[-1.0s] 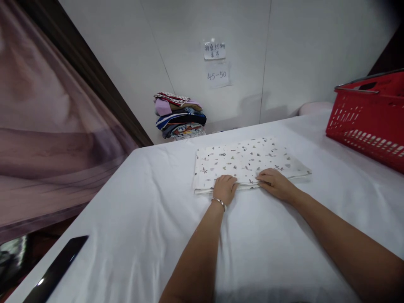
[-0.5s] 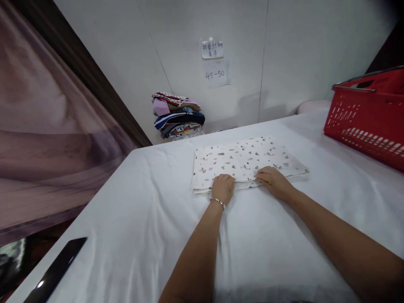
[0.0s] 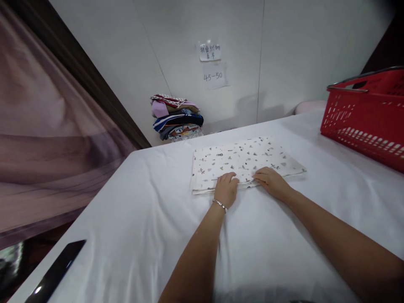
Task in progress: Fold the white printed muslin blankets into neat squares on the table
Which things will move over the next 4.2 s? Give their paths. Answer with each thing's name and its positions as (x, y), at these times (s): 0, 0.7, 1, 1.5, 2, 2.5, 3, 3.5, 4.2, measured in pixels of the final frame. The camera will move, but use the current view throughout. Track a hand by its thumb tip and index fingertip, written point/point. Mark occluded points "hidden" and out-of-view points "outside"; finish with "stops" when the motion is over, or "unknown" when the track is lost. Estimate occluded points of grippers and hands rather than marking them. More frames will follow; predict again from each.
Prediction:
left hand: (234, 185)/(239, 183) (236, 185)/(237, 187) (234, 182)/(235, 184) (237, 184)/(236, 179) (241, 189)/(241, 188) (238, 183)/(240, 184) (233, 183)/(236, 178) (234, 183)/(237, 182) (230, 184)/(237, 178)
right hand: (256, 178)/(252, 179) (256, 180)/(251, 180) (255, 184)/(251, 180) (255, 178)/(251, 179) (256, 179)/(252, 180) (254, 184)/(250, 179) (256, 180)/(250, 177) (271, 173)/(263, 171) (298, 167)/(288, 160)

